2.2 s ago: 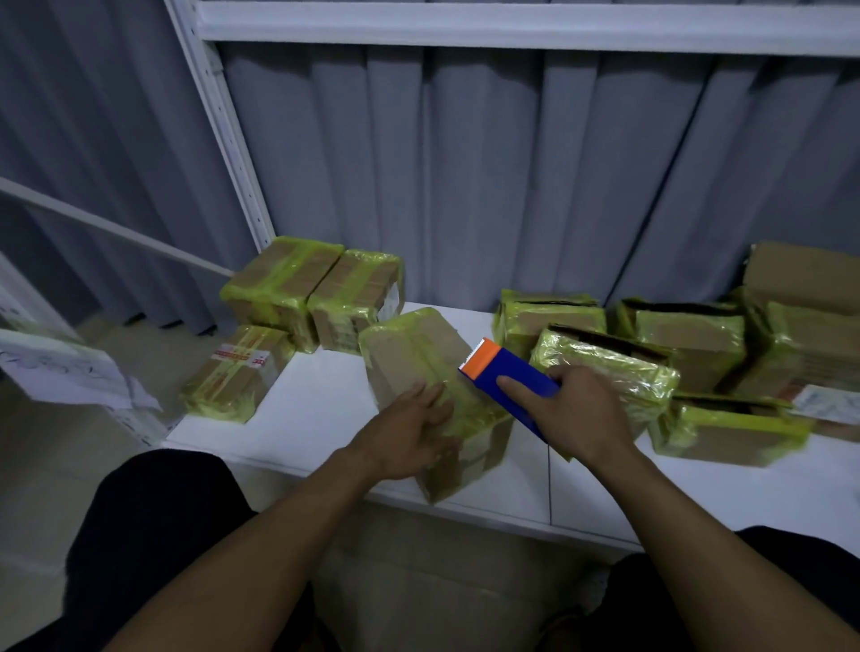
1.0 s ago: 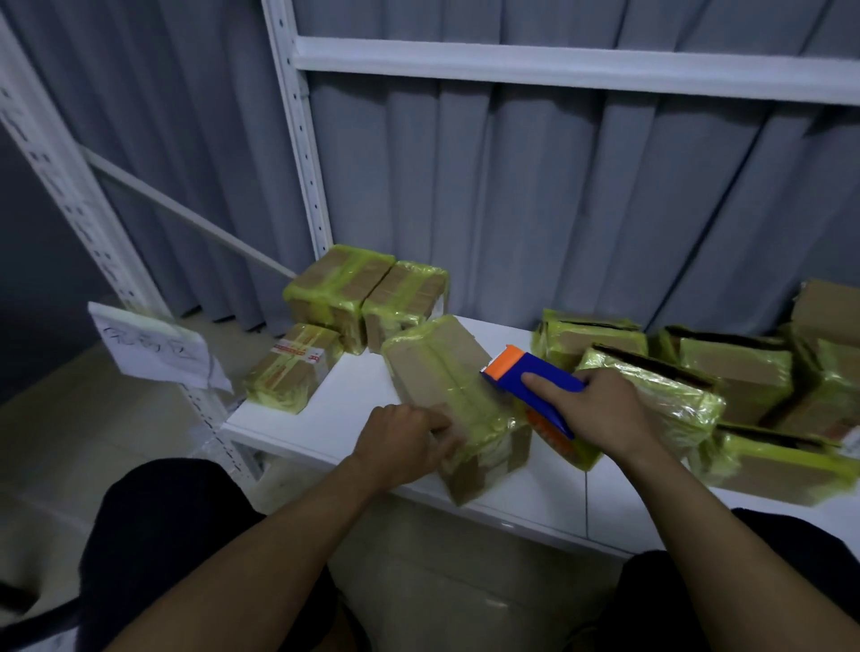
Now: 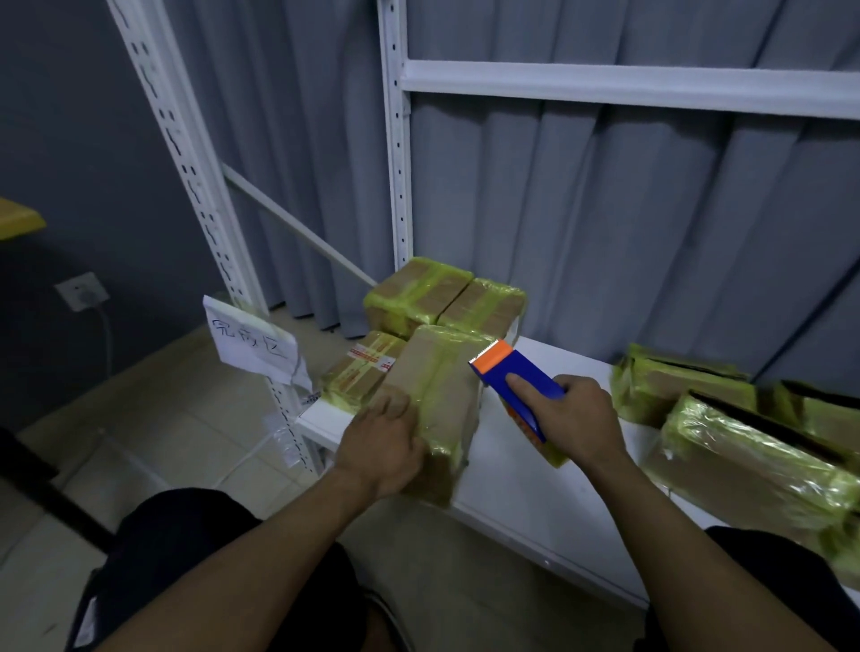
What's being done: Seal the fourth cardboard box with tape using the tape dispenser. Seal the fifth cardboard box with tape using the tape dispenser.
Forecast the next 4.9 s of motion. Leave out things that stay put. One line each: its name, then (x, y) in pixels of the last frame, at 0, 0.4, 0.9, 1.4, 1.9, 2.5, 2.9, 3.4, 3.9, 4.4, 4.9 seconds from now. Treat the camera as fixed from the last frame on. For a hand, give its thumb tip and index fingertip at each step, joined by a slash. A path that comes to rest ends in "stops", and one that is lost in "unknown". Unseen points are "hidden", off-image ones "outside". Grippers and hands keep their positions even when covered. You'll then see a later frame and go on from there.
blue and orange tape dispenser: (521, 391) (534, 393) (636, 416) (840, 410) (825, 407) (720, 449) (726, 441) (685, 460) (671, 453) (691, 444) (704, 451)
large taped cardboard box: (427, 406) (416, 389) (401, 383) stops
small taped cardboard box: (752, 475) (752, 475) (752, 475) (744, 468) (719, 475) (632, 487) (632, 478) (643, 514) stops
left hand: (427, 436)/(420, 413) (440, 430)/(427, 386) (533, 415)/(525, 368) (706, 433)/(699, 389) (668, 439)/(679, 424) (591, 475)/(614, 414) (600, 472)/(613, 434) (611, 520)/(607, 463) (601, 494)/(595, 466) (599, 389)/(611, 395) (607, 411)/(618, 415)
right hand: (511, 380)/(538, 402) (526, 380)/(548, 398) (627, 395)/(647, 438) (842, 381)/(859, 433) (822, 380)/(839, 429) (714, 410)/(731, 461) (725, 407)/(732, 452) (680, 428)/(698, 474) (663, 421)/(693, 464) (691, 420)/(705, 458) (703, 429)/(711, 461)

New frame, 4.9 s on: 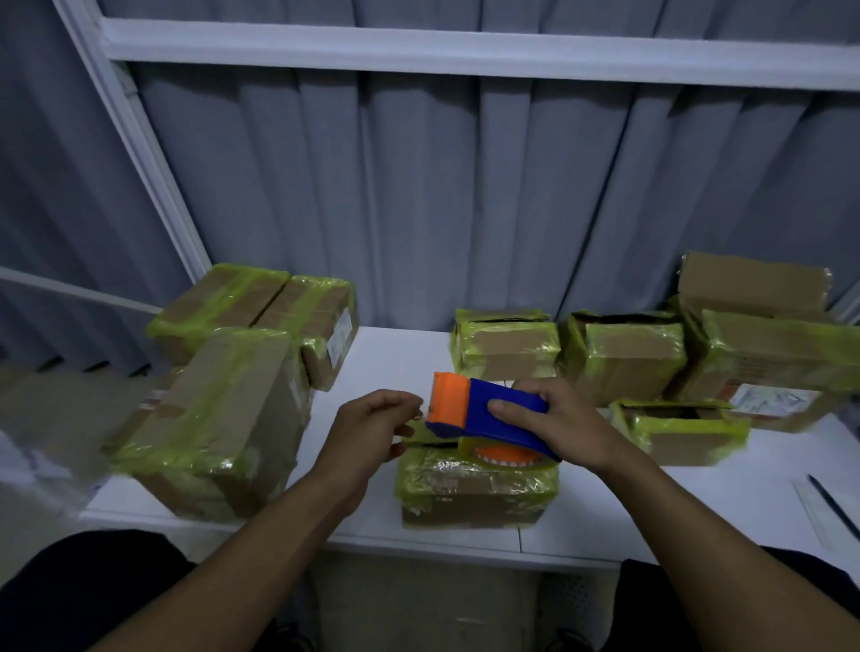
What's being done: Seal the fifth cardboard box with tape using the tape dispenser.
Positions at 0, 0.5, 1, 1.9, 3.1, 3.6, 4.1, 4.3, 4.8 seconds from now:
blue and orange tape dispenser: (494, 415) (487, 413) (481, 405) (464, 432) (461, 437) (469, 433) (506, 437) (500, 441) (454, 434)
small taped cardboard box: (477, 479) (477, 479) (477, 479) (477, 479) (477, 479) (480, 476) (485, 479) (482, 479) (441, 472)
left hand: (410, 400)/(422, 400) (407, 395)/(415, 398) (366, 393)/(370, 391) (373, 467)/(375, 468) (406, 476)/(405, 424) (425, 475)/(426, 419) (427, 473)/(427, 420) (422, 467)/(433, 436) (409, 485)/(396, 419)
right hand: (487, 395)/(504, 421) (485, 394)/(494, 418) (468, 384)/(502, 405) (432, 427)/(472, 421) (437, 420)/(475, 428) (452, 413)/(485, 430) (480, 422)/(516, 433) (470, 421)/(512, 431) (434, 417)/(465, 436)

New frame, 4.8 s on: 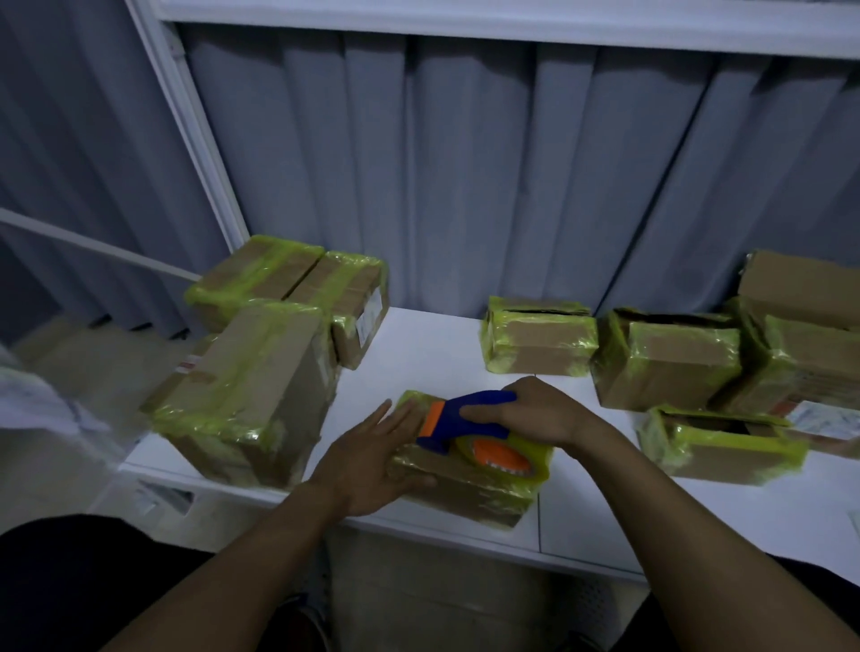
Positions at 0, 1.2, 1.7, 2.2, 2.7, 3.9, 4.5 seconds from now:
blue and orange tape dispenser: (481, 426) (488, 439) (523, 439) (508, 451) (498, 449) (525, 470) (570, 505)
small taped cardboard box: (464, 462) (438, 457) (438, 458) (421, 449) (409, 443) (420, 424) (429, 420)
left hand: (430, 473)/(422, 405) (431, 500)/(428, 412) (444, 484)/(431, 414) (426, 469)/(416, 405) (444, 484)/(429, 407) (465, 484)/(454, 407) (469, 472)/(467, 407)
right hand: (462, 407)/(492, 430) (465, 416)/(496, 432) (505, 415)/(534, 441) (487, 429)/(515, 449) (482, 429)/(507, 450) (508, 457)/(521, 472) (560, 489)/(568, 508)

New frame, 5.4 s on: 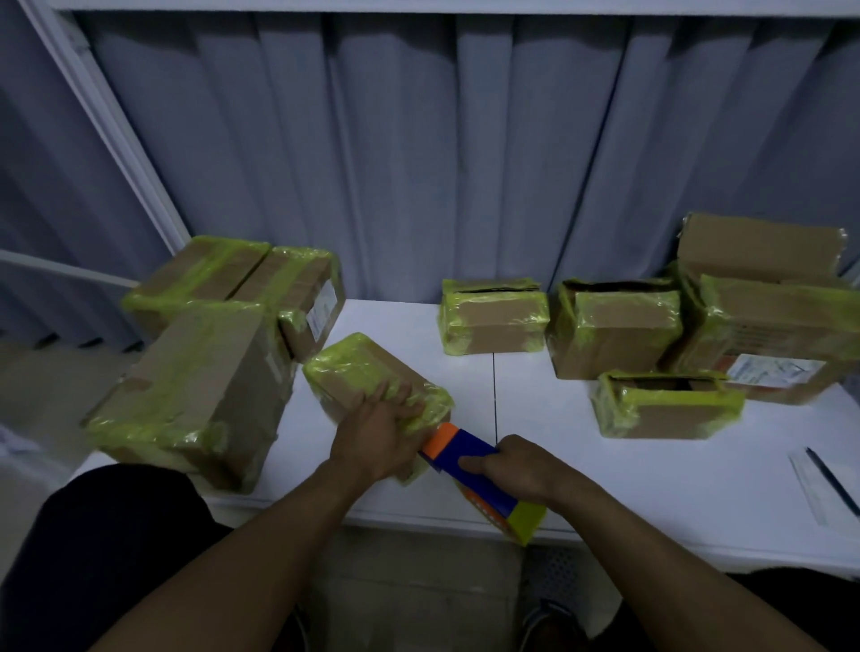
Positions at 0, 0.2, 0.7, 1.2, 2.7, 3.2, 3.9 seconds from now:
blue and orange tape dispenser: (482, 475) (476, 470) (496, 495) (489, 499) (486, 443) (450, 475) (434, 477)
left hand: (432, 426)/(427, 398) (416, 409)/(425, 403) (413, 413)/(421, 405) (435, 436)/(423, 400) (404, 456)/(397, 404) (376, 429)/(387, 422) (363, 432)/(368, 430)
right hand: (458, 457)/(485, 477) (448, 449)/(481, 478) (474, 473)/(503, 508) (461, 472)/(489, 506) (474, 432)/(504, 461) (449, 476)/(474, 492) (435, 487)/(447, 488)

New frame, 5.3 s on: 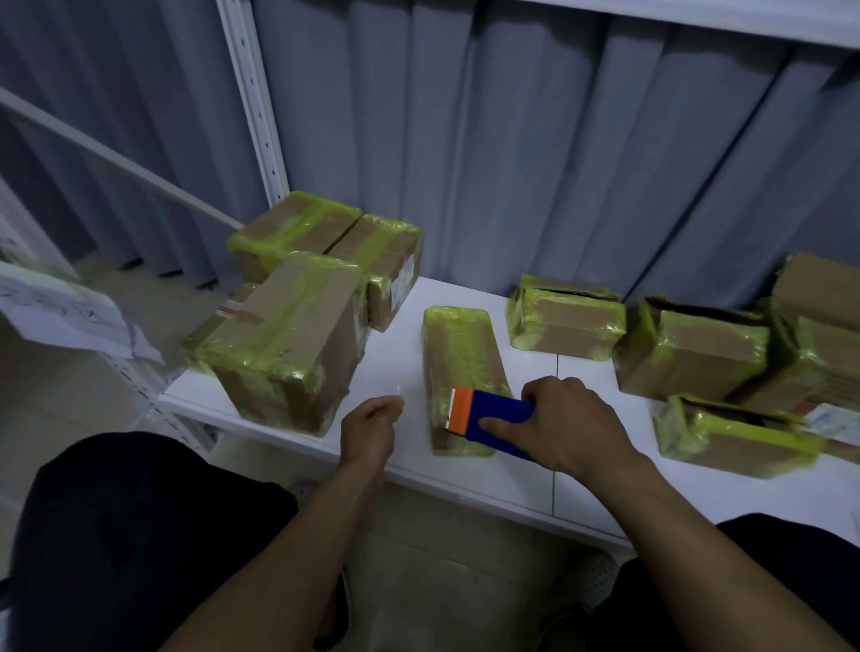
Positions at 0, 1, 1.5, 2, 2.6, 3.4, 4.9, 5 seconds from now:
blue and orange tape dispenser: (504, 422) (501, 418) (504, 423) (502, 425) (537, 434) (531, 436) (553, 454) (568, 460)
left hand: (399, 401)/(402, 401) (433, 402)/(450, 402) (447, 420)/(455, 397) (446, 414)/(451, 397) (437, 416)/(465, 397) (450, 438)/(466, 411) (442, 421)/(446, 409) (439, 420)/(451, 405)
right hand: (479, 419)/(524, 417) (476, 417)/(521, 409) (481, 423)/(522, 414) (481, 427)/(520, 422) (515, 431)/(564, 433) (508, 434)/(548, 434) (533, 452)/(572, 461) (541, 455)/(583, 463)

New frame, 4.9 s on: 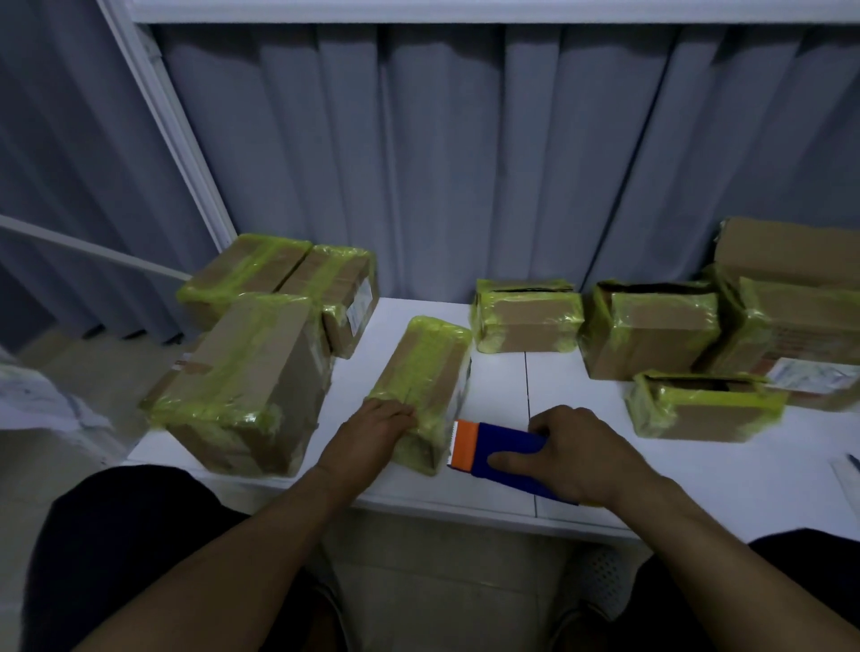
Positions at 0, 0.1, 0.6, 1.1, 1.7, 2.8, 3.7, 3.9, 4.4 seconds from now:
blue and orange tape dispenser: (511, 456) (526, 459) (513, 461) (490, 461) (510, 440) (521, 402) (492, 464) (483, 478) (485, 485)
left hand: (404, 440)/(408, 427) (399, 440)/(412, 422) (429, 445)/(424, 417) (442, 435)/(427, 429) (428, 434)/(405, 411) (485, 436)/(459, 407) (412, 433)/(420, 426) (413, 440)/(424, 446) (418, 447)/(420, 439)
right hand: (488, 457)/(532, 459) (497, 458)/(542, 460) (490, 462)/(533, 458) (463, 455)/(509, 457) (490, 433)/(533, 441) (509, 387)/(544, 422) (477, 461)/(503, 481) (467, 487)/(495, 491) (474, 498)/(498, 493)

